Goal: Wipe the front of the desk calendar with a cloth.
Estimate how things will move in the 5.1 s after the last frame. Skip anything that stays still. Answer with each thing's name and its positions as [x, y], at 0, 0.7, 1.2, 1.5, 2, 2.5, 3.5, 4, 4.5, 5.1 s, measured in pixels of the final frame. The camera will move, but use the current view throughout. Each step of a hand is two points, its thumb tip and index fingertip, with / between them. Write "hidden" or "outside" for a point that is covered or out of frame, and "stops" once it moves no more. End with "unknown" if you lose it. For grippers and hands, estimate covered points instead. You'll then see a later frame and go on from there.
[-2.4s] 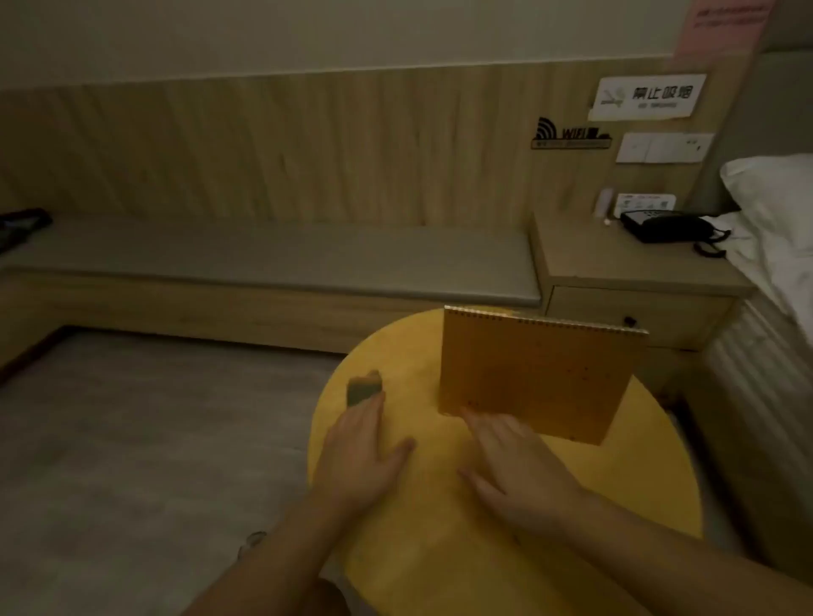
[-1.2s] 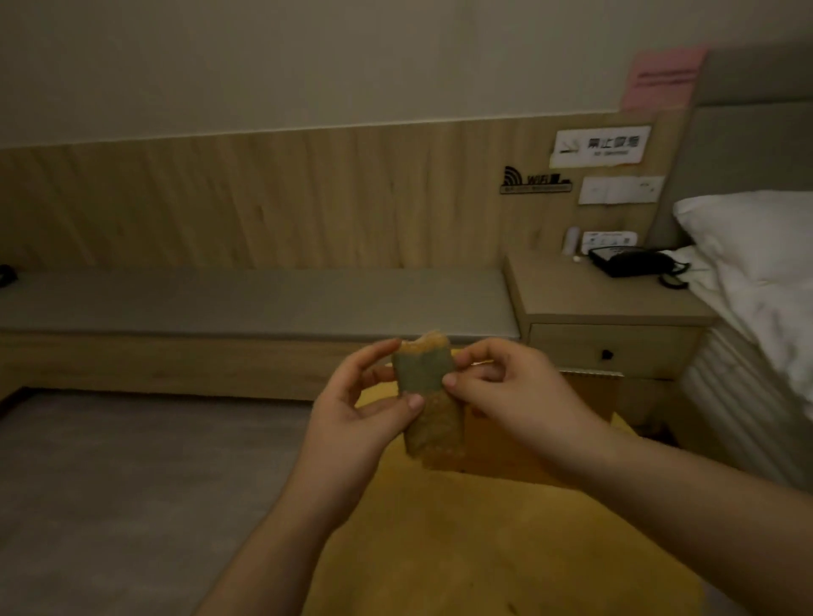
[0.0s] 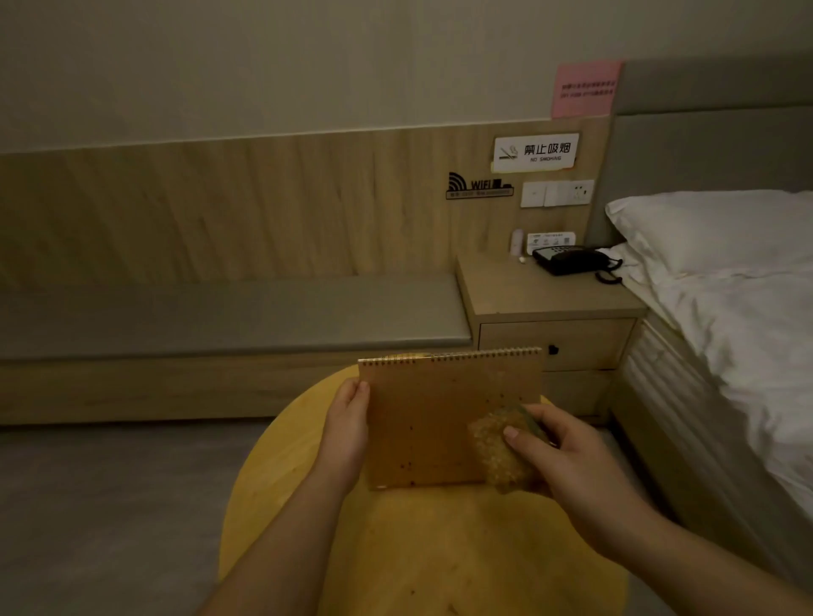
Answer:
gold spiral-bound desk calendar: [445, 420] [458, 444] [453, 497] [455, 488] [453, 477] [432, 486] [430, 479] [456, 474] [415, 469] [410, 469]
folded green and yellow cloth: [506, 447] [606, 369] [569, 426] [553, 424] [535, 419] [458, 425] [516, 416] [362, 431] [498, 412] [418, 446]
left hand: [362, 383]/[383, 387] [326, 379]/[351, 380] [325, 422]/[352, 421] [336, 419]/[363, 418] [344, 406]/[371, 413] [338, 411]/[360, 416] [334, 409]/[359, 419] [338, 410]/[361, 414] [317, 408]/[339, 407] [323, 407]/[342, 409]
right hand: [505, 427]/[495, 417] [591, 377]/[600, 349] [579, 434]/[573, 400] [570, 436]/[571, 406] [545, 431]/[547, 398] [469, 428]/[468, 402] [527, 423]/[529, 394] [377, 430]/[377, 409] [507, 416]/[506, 390] [428, 444]/[428, 420]

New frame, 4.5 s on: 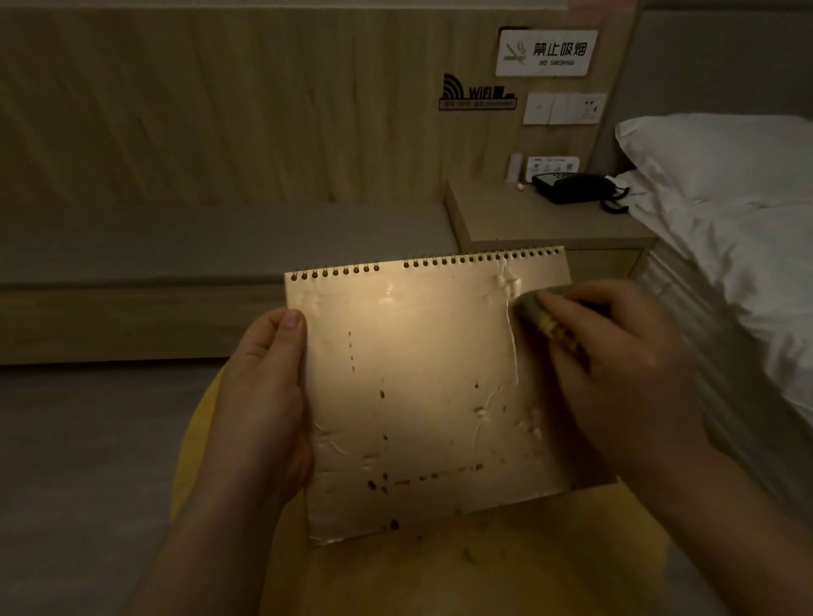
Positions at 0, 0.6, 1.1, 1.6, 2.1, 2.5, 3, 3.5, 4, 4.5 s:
gold spiral-bound desk calendar: [445, 385] [437, 385] [444, 314] [427, 377] [432, 364] [427, 359] [430, 374] [432, 376] [427, 378] [428, 382]
folded green and yellow cloth: [544, 318] [438, 360] [390, 365] [566, 346] [383, 412] [401, 405] [584, 396] [460, 438] [357, 461] [528, 432]
left hand: [293, 313]/[324, 312] [301, 313]/[328, 316] [284, 312]/[311, 309] stops
right hand: [557, 322]/[555, 290] [452, 358]/[451, 327] [407, 361]/[404, 333] [580, 351]/[575, 317] [400, 412]/[390, 388] [415, 410]/[410, 378] [595, 400]/[594, 359] [475, 448]/[471, 405] [385, 453]/[361, 435] [542, 442]/[532, 401]

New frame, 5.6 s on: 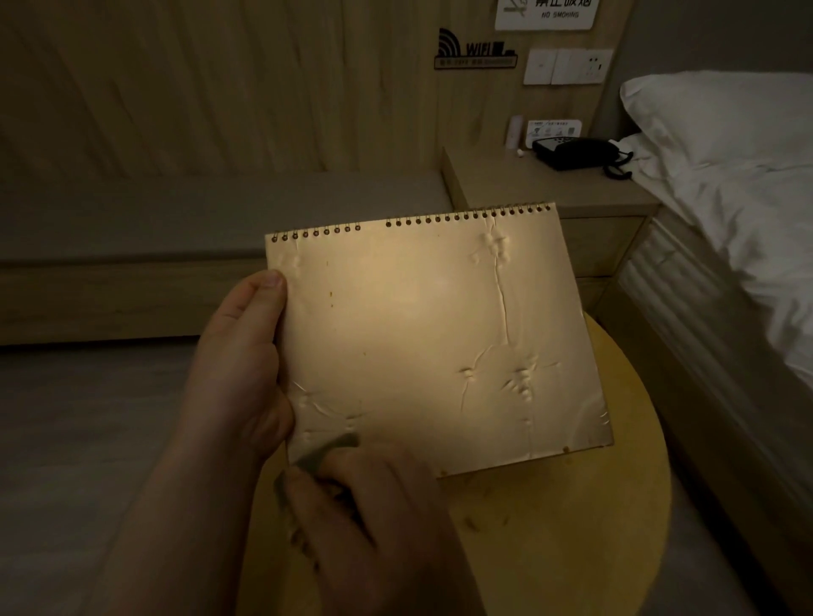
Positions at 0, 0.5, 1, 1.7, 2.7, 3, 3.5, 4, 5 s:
gold spiral-bound desk calendar: [431, 345] [420, 344] [421, 347] [417, 360] [397, 353] [399, 352] [409, 355] [392, 350] [428, 361]
folded green and yellow cloth: [305, 480] [526, 435] [588, 451] [513, 249] [504, 422] [481, 359] [462, 247] [453, 381] [436, 242]
left hand: [276, 276]/[301, 273] [265, 274]/[292, 269] [272, 275]/[305, 273] [265, 275]/[297, 273] [250, 276]/[277, 275] [252, 273]/[279, 275] [256, 272]/[288, 274] [240, 273]/[265, 272] [278, 278]/[305, 282]
right hand: [309, 475]/[302, 482] [541, 451]/[537, 414] [594, 475]/[586, 429] [534, 254]/[530, 222] [509, 436]/[504, 404] [502, 355]/[489, 326] [488, 249]/[481, 222] [469, 394]/[457, 355] [462, 242]/[456, 214]

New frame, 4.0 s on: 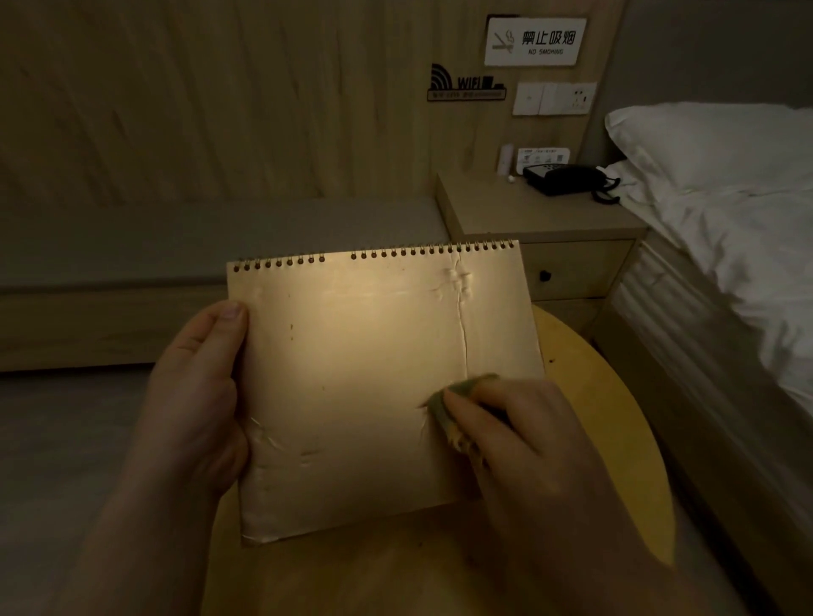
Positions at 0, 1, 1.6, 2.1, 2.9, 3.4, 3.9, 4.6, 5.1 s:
gold spiral-bound desk calendar: [390, 381] [426, 393] [413, 384] [427, 372] [422, 326] [420, 385] [389, 410] [423, 386] [470, 358]
folded green and yellow cloth: [452, 414] [433, 275] [433, 472] [419, 424] [388, 383] [391, 515] [352, 301] [346, 519] [336, 364]
left hand: [238, 306]/[263, 306] [276, 311]/[304, 316] [269, 316]/[295, 316] [287, 320]/[316, 326] [283, 317]/[307, 315] [280, 319]/[304, 316] [297, 320]/[328, 317] [284, 321]/[309, 321] [290, 323]/[324, 311]
right hand: [468, 427]/[456, 387] [459, 275]/[452, 247] [452, 477]/[437, 443] [437, 419]/[426, 384] [405, 384]/[395, 356] [406, 505]/[394, 478] [378, 304]/[369, 291] [361, 512]/[347, 487] [352, 368]/[343, 343]

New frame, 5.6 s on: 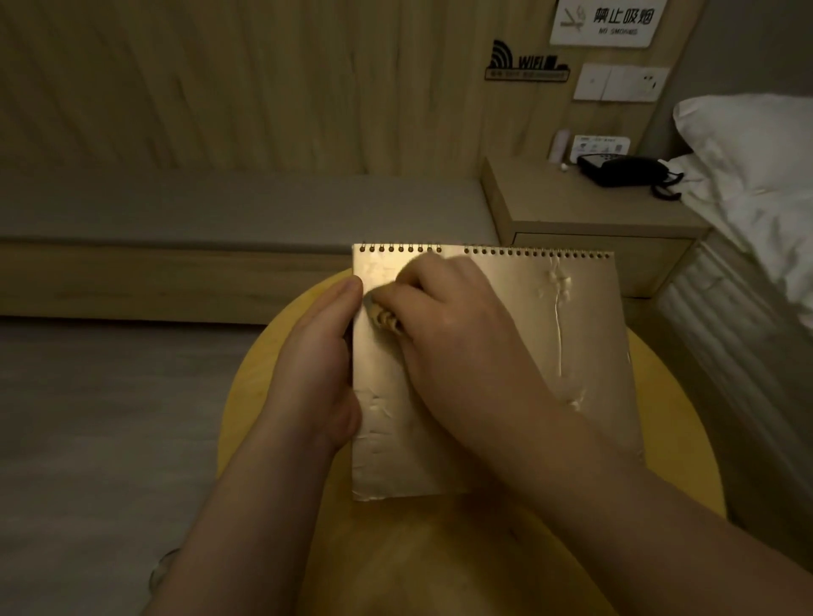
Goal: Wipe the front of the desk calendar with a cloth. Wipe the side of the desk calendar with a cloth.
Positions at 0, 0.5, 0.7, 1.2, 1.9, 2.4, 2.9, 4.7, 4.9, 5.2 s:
gold spiral-bound desk calendar: [540, 343] [481, 348] [473, 353] [447, 352] [454, 367] [453, 360] [470, 357] [516, 323] [515, 331] [516, 332]
folded green and yellow cloth: [384, 315] [381, 487] [388, 481] [554, 456] [563, 262] [577, 435] [690, 393] hidden outside [748, 377]
left hand: [358, 283]/[399, 279] [344, 283]/[388, 284] [341, 283]/[372, 280] [324, 277]/[348, 278] [329, 279]/[357, 279] [330, 278]/[358, 273] [336, 278]/[361, 275] [330, 306]/[331, 267] [338, 323]/[335, 289] [339, 336]/[337, 298]
right hand: [402, 316]/[392, 299] [393, 482]/[385, 466] [403, 476]/[395, 457] [560, 471]/[561, 435] [578, 267]/[566, 248] [594, 449]/[574, 414] [662, 388]/[654, 357] unknown

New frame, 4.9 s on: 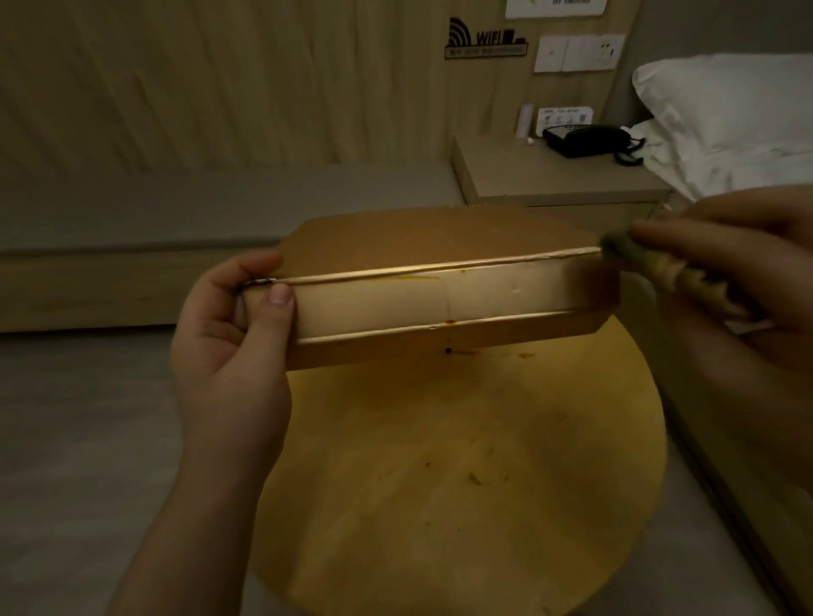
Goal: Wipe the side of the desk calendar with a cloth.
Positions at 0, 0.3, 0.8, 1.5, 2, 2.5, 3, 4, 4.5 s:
gold spiral-bound desk calendar: [438, 283] [441, 285] [428, 285] [445, 250] [428, 281] [420, 279] [405, 260] [419, 271] [422, 254]
folded green and yellow cloth: [673, 273] [639, 304] [581, 308] [338, 351] [600, 300] [486, 310] [402, 332] [514, 307] [354, 347]
left hand: [274, 287]/[267, 257] [276, 299]/[273, 266] [277, 308]/[276, 272] [272, 304]/[292, 283] [273, 295]/[287, 284] [272, 291]/[286, 279] [272, 290]/[283, 277] [305, 284]/[277, 243] [305, 290]/[284, 254]
right hand: [663, 302]/[639, 243] [632, 303]/[613, 248] [579, 300]/[565, 261] [358, 332]/[348, 315] [595, 309]/[580, 259] [503, 307]/[478, 274] [420, 316]/[402, 291] [520, 299]/[502, 268] [364, 326]/[355, 305]

